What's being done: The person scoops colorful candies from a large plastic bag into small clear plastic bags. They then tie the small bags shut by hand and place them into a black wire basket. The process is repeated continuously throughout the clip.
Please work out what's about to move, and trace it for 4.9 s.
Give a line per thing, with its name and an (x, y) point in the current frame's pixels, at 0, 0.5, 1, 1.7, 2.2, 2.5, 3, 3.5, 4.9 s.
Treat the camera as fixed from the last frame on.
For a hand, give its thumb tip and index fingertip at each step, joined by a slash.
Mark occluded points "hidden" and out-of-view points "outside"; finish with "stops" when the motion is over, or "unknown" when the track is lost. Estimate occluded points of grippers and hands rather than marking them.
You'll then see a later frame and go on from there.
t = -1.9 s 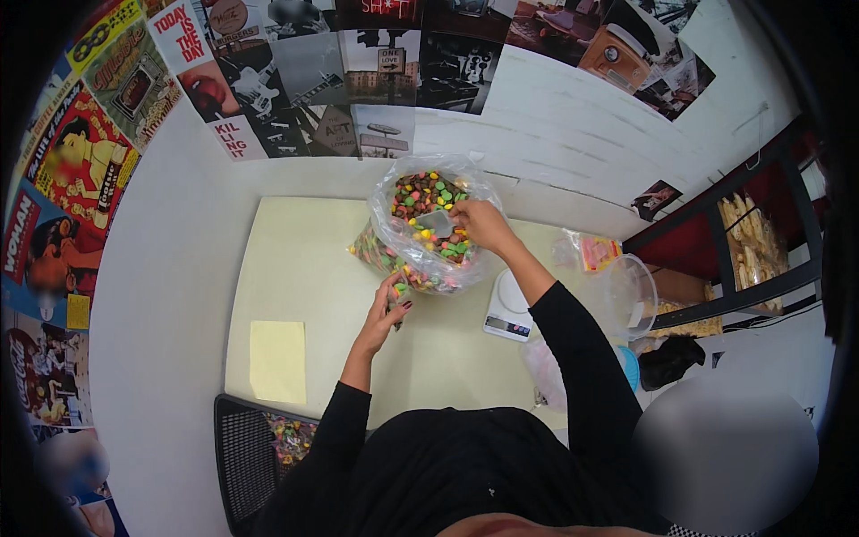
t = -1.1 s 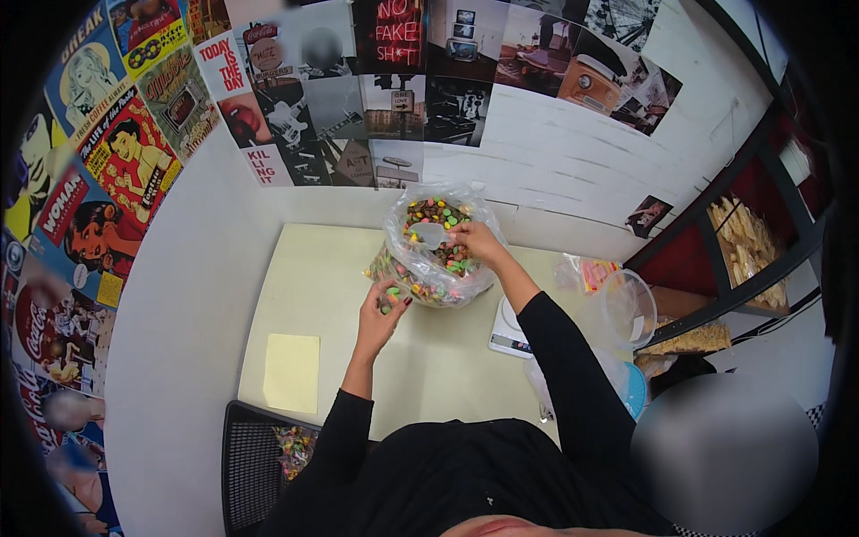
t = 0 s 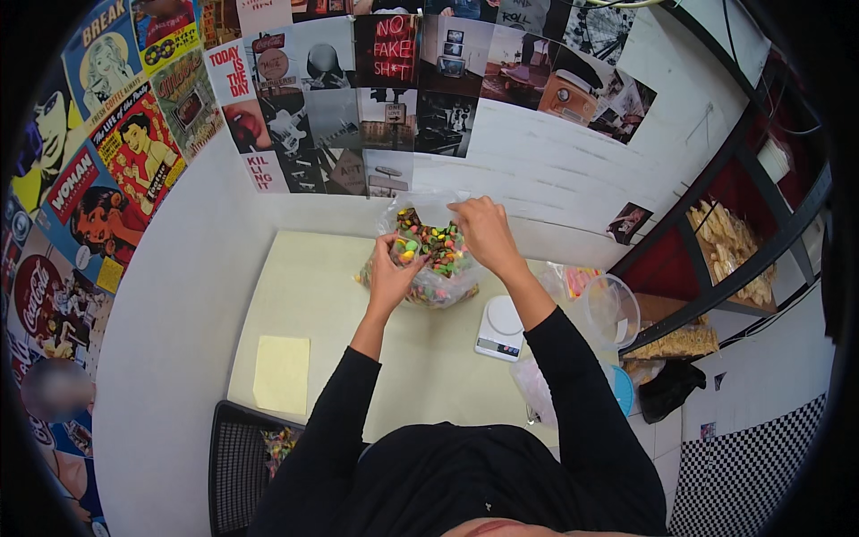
clear plastic scoop: (436, 213) (428, 237) stops
small clear plastic bag: (405, 254) (429, 306) (445, 337) (450, 347) (464, 360) (467, 358) (448, 337) (427, 313) (423, 307)
left hand: (425, 257)/(401, 238) (435, 305)/(443, 278) (452, 335)/(458, 312) (456, 336)/(463, 325) (470, 353)/(474, 340) (474, 362)/(478, 341) (456, 348)/(456, 322) (433, 312)/(436, 295) (427, 293)/(429, 286)
right hand: (460, 220)/(454, 211) (451, 295)/(449, 285) (462, 331)/(455, 312) (474, 335)/(476, 327) (490, 350)/(494, 343) (491, 352)/(492, 343) (466, 343)/(471, 330) (452, 287)/(454, 282) (444, 292)/(448, 289)

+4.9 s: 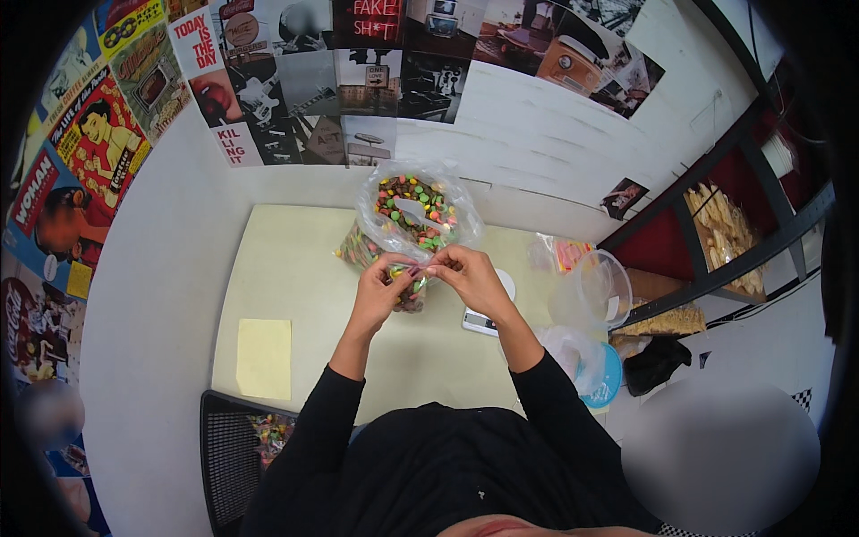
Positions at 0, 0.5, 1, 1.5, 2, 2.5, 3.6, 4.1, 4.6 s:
small clear plastic bag: (408, 287) (434, 330) (463, 366) (496, 383) (526, 414) (498, 453) (441, 479) (322, 464) hidden
left hand: (412, 272)/(414, 264) (443, 316)/(443, 309) (475, 364)/(477, 353) (503, 374)/(505, 366) (527, 399)/(531, 394) (493, 436)/(493, 432) (420, 475)/(420, 472) (331, 478)/(319, 468) (365, 420)/(359, 409)
right hand: (431, 271)/(435, 268) (460, 316)/(465, 309) (497, 360)/(498, 357) (517, 374)/(520, 368) (546, 402)/(550, 397) (510, 437)/(511, 433) (457, 465)/(457, 460) (552, 359)/(555, 350) (560, 354)/(568, 349)

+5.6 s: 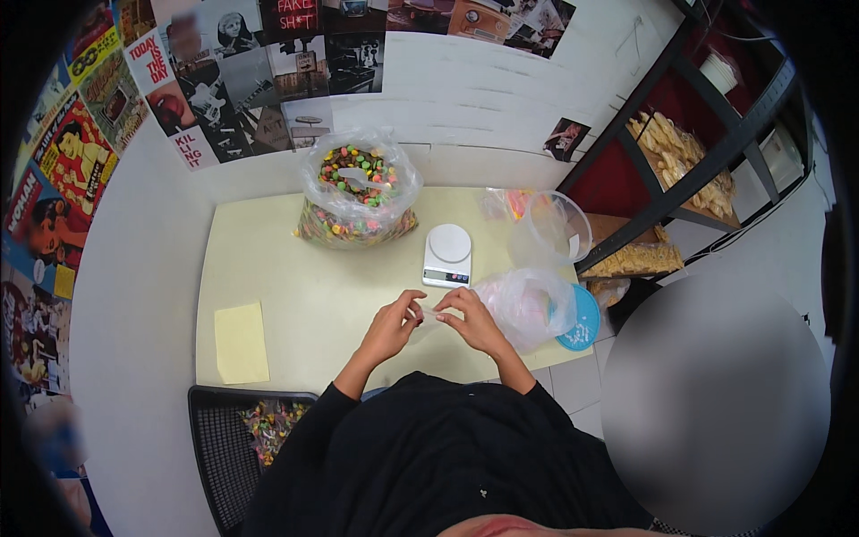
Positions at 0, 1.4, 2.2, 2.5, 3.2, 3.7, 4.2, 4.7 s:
clear plastic scoop: (354, 176) (354, 176) (354, 176) (354, 176) (354, 176) (342, 157) (352, 185) (343, 179)
small clear plastic bag: (428, 322) (406, 319) (408, 341) (400, 320) (333, 256) (315, 247) (324, 238) (322, 241)
left hand: (418, 319)/(423, 297) (400, 314)/(397, 314) (404, 331)/(407, 328) (400, 326)/(406, 316) (345, 256)/(343, 245) (329, 243)/(314, 231) (336, 236)/(323, 223) (328, 239)/(326, 224)
right hand: (439, 317)/(439, 308) (413, 313)/(418, 314) (418, 319)/(411, 314) (411, 329)/(400, 305) (379, 193)/(380, 185) (367, 159)/(364, 154) (377, 193)/(364, 180) (360, 184)/(350, 179)

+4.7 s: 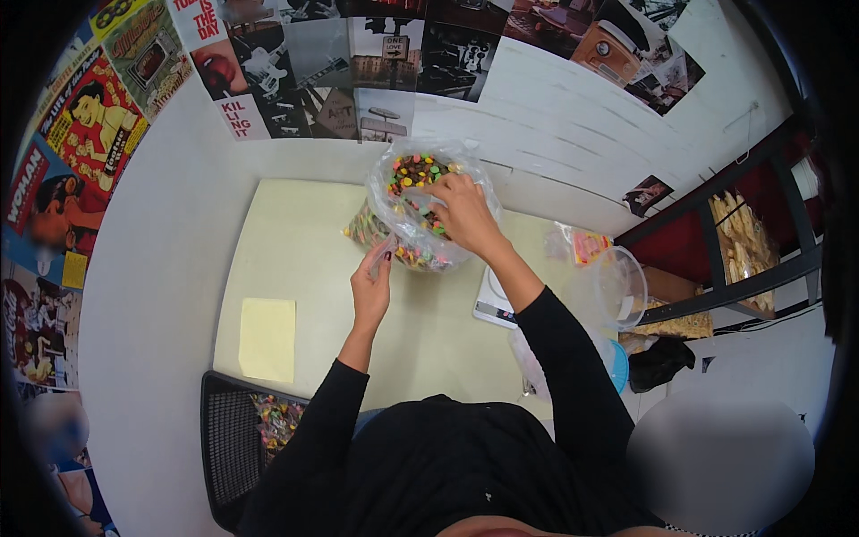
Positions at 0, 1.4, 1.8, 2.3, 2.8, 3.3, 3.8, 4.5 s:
clear plastic scoop: (419, 199) (432, 208) (426, 198) (416, 181) (418, 200) (416, 206) (468, 165) (467, 146)
small clear plastic bag: (380, 258) (414, 344) (396, 292) (390, 267) (389, 263) (385, 255) (406, 190) (432, 169)
left hand: (387, 258)/(387, 240) (429, 370)/(440, 346) (416, 300)/(405, 285) (407, 271)/(394, 257) (407, 267)/(396, 256) (403, 261)/(388, 247) (424, 200)/(404, 175) (457, 181)/(433, 160)
right hand: (436, 208)/(426, 198) (436, 367)/(437, 362) (451, 209)/(453, 201) (445, 185)/(442, 175) (444, 208)/(438, 203) (438, 204)/(434, 206) (500, 158)/(492, 158) (482, 127)/(477, 124)

